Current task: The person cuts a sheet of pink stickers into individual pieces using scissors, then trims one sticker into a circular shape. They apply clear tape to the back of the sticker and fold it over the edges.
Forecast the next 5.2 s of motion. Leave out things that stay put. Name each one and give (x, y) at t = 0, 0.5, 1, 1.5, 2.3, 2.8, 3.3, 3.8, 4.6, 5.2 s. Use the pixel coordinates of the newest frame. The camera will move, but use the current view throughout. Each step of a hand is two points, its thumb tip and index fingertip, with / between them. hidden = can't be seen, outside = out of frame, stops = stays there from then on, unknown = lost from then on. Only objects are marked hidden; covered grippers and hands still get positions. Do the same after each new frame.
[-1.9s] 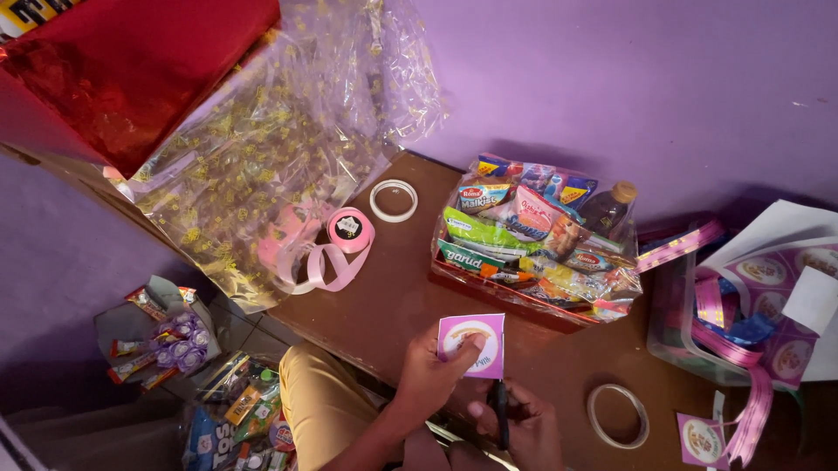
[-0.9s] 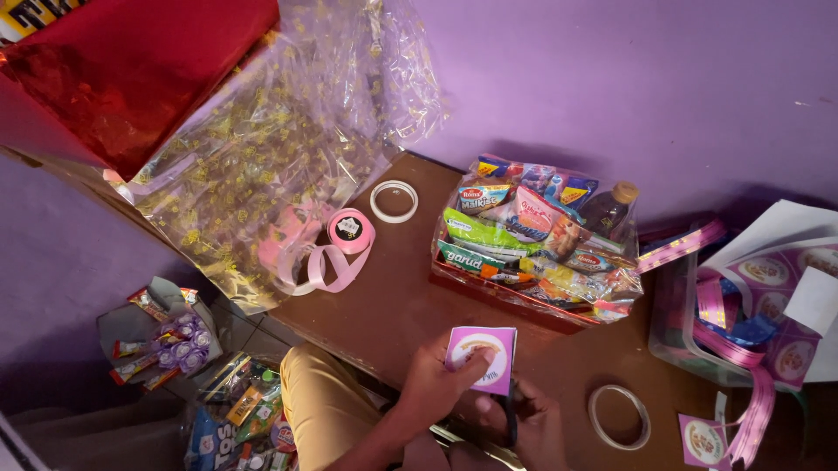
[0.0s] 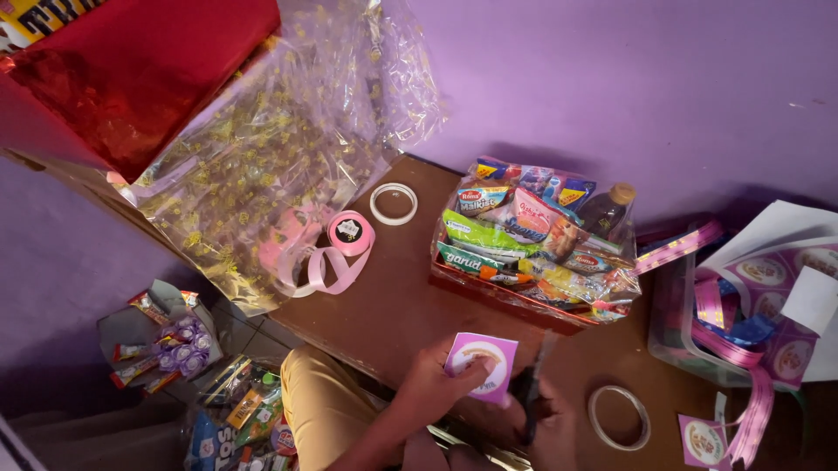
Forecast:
pink square sticker with round logo: (481, 366) (481, 371) (465, 333) (460, 329) (464, 334) (464, 335) (465, 334) (467, 334) (471, 339) (477, 347)
black-handled scissors: (532, 390) (537, 384) (513, 391) (504, 398) (498, 400) (498, 400) (499, 400) stops
left hand: (489, 364)/(485, 363) (474, 355)/(470, 349) (481, 341)/(483, 346) (475, 333)/(474, 342) (480, 340)/(480, 345) (480, 340)/(481, 344) (481, 340)/(481, 342) (484, 339)/(483, 345) (486, 344)/(487, 349) (493, 353)/(492, 362)
right hand: (497, 399)/(503, 384) (501, 388)/(515, 370) (486, 405)/(489, 385) (482, 424)/(479, 394) (475, 425)/(473, 400) (474, 425)/(473, 400) (475, 422)/(476, 401) (474, 418)/(479, 401) (474, 414)/(480, 398) (478, 413)/(480, 390)

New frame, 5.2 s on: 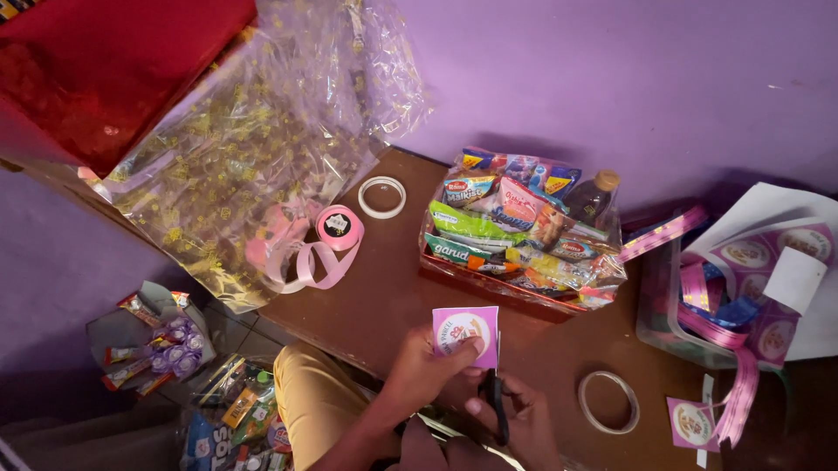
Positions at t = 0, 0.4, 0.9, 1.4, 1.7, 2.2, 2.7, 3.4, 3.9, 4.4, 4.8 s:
pink square sticker with round logo: (465, 336) (471, 345) (469, 363) (468, 363) (469, 358) (473, 360) (475, 362) (475, 360) (484, 383) (466, 337) (462, 337)
black-handled scissors: (495, 390) (499, 399) (498, 412) (498, 410) (498, 403) (502, 408) (505, 408) (504, 406) (554, 373) (533, 378) (498, 417)
left hand: (480, 342)/(481, 351) (486, 351)/(484, 361) (485, 372)/(483, 374) (484, 371)/(479, 378) (483, 366)/(479, 373) (487, 369)/(481, 378) (489, 372)/(479, 382) (489, 369)/(480, 382) (486, 397)/(488, 392) (482, 360)/(486, 362) (479, 357)/(484, 368)
right hand: (468, 403)/(470, 380) (470, 407)/(474, 389) (468, 414)/(471, 397) (465, 404)/(471, 393) (467, 396)/(470, 390) (468, 400)/(475, 397) (467, 398)/(471, 386) (476, 397)/(476, 397) (511, 371)/(523, 348) (499, 384)/(507, 364) (483, 453)/(475, 405)

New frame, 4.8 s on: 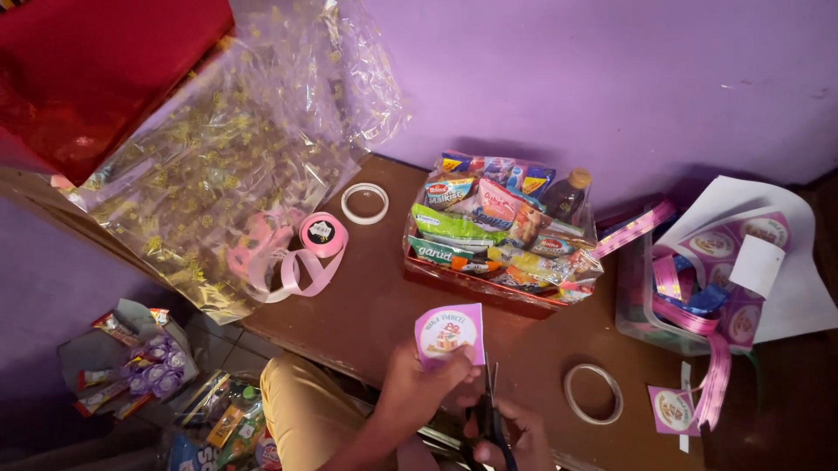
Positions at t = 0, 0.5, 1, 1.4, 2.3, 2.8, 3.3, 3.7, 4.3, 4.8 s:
pink square sticker with round logo: (449, 335) (457, 339) (459, 341) (457, 340) (462, 342) (462, 344) (468, 349) (468, 351) (473, 356) (473, 357)
left hand: (467, 353)/(471, 364) (472, 355)/(477, 363) (473, 358)/(477, 367) (473, 359)/(476, 368) (477, 359)/(479, 364) (476, 363)/(478, 370) (479, 354)/(475, 369) (480, 357)/(474, 374) (483, 362)/(464, 389) (484, 364)/(471, 384)
right hand: (475, 449)/(465, 403) (465, 439)/(465, 412) (466, 438)/(462, 403) (464, 436)/(464, 403) (462, 427)/(469, 403) (462, 421)/(472, 389) (461, 418)/(465, 398) (462, 417)/(467, 402) (465, 406)/(469, 398) (467, 403)/(472, 394)

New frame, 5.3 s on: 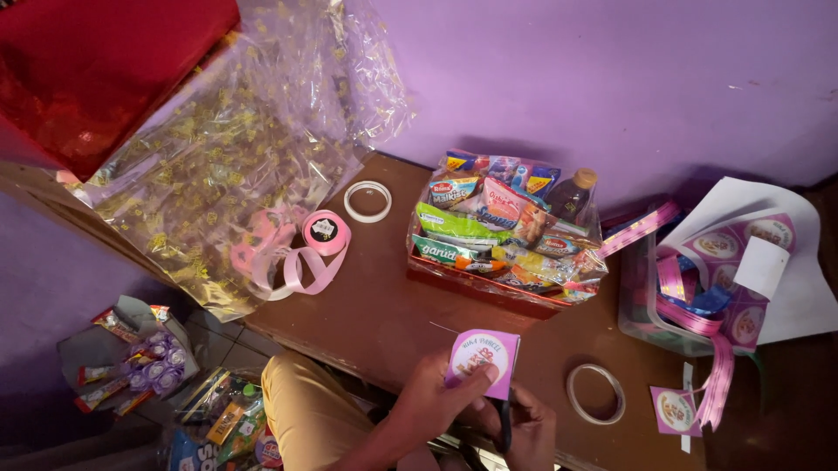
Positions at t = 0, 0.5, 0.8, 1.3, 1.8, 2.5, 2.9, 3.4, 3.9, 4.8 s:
pink square sticker with round logo: (482, 362) (479, 370) (485, 366) (450, 340) (458, 349) (463, 349) (460, 349) (462, 347) (471, 355) (398, 315)
black-handled scissors: (505, 416) (534, 387) (540, 376) (494, 410) (492, 413) (494, 412) (494, 411) (495, 407) (502, 407) (559, 402)
left hand: (495, 372)/(478, 399) (487, 382)/(484, 381) (482, 371)/(487, 356) (470, 353)/(470, 367) (471, 364)/(460, 374) (473, 364)/(460, 377) (473, 364)/(461, 376) (475, 362)/(465, 377) (483, 369)/(481, 381) (405, 318)/(404, 315)
right hand: (473, 402)/(479, 385) (502, 398)/(508, 390) (502, 385)/(509, 397) (475, 436)/(472, 406) (472, 443)/(467, 413) (469, 438)/(467, 409) (467, 434)/(470, 410) (465, 427)/(469, 407) (471, 420)/(476, 400) (537, 411)/(554, 394)

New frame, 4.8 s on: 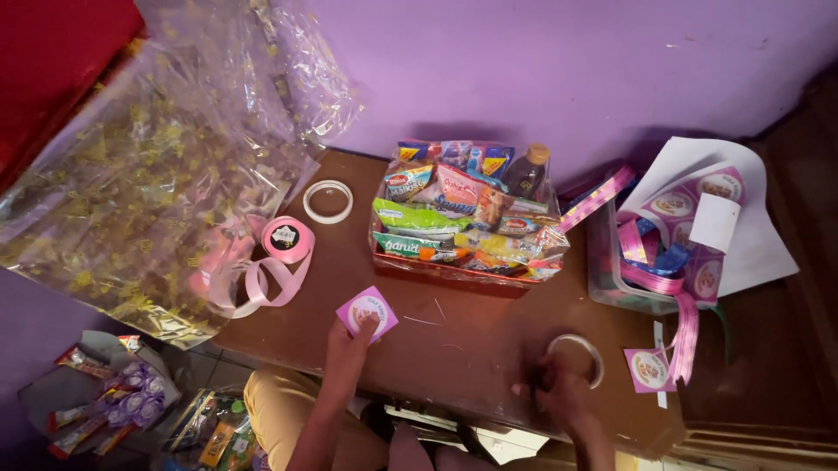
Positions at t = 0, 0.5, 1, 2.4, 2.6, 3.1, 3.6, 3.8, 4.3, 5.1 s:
pink square sticker with round logo: (367, 315) (367, 324) (373, 322) (447, 294) (446, 294) (439, 291) (429, 290) (428, 291) (434, 321) (411, 336)
white tape roll: (327, 201) (327, 201) (327, 201) (327, 201) (327, 201) (327, 201) (327, 201) (327, 201) (326, 201) (354, 258)
left hand: (374, 317)/(373, 314) (369, 324)/(368, 319) (365, 321)/(370, 316) (432, 278)/(442, 269) (432, 279)/(440, 268) (433, 277)/(441, 268) (426, 277)/(432, 269) (427, 277)/(431, 270) (339, 229)/(341, 207) (318, 266)/(327, 264)
right hand: (519, 388)/(535, 368) (555, 362)/(558, 355) (433, 381)/(439, 351) (461, 283)/(462, 277) (470, 283)/(467, 282) (469, 289)/(464, 276) (463, 284)/(461, 276) (464, 283)/(461, 276) (470, 318)/(472, 309) (441, 340)/(437, 313)

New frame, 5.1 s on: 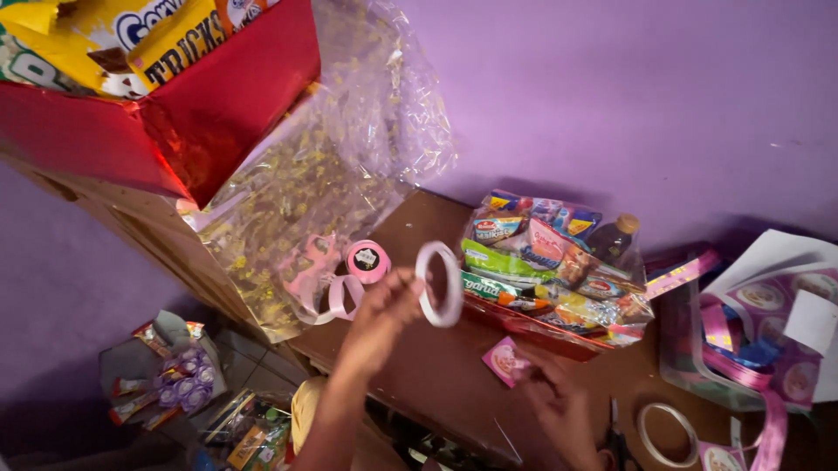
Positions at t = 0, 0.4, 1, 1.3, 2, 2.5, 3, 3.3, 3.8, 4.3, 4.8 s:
white tape roll: (439, 284) (463, 328) (478, 355) (480, 367) (474, 339) (471, 353) (465, 349) (460, 350) (470, 363) (476, 373) (472, 348)
left hand: (421, 283)/(427, 283) (422, 316)/(450, 308) (456, 380)/(463, 372) (443, 370)/(463, 361) (452, 359)/(469, 343) (425, 332)/(442, 330) (467, 358)/(475, 336) (471, 368)/(475, 335) (488, 388)/(501, 385) (472, 363)/(467, 348) (494, 398)/(505, 374)
right hand: (516, 376)/(516, 349) (479, 372)/(479, 358) (506, 349)/(507, 344) (512, 355)/(513, 341) (509, 360)/(498, 352) (507, 387)/(505, 364) (480, 393)/(488, 369) (476, 397)/(481, 380) (500, 399)/(495, 367) (495, 371)/(491, 365) (506, 370)/(508, 336)

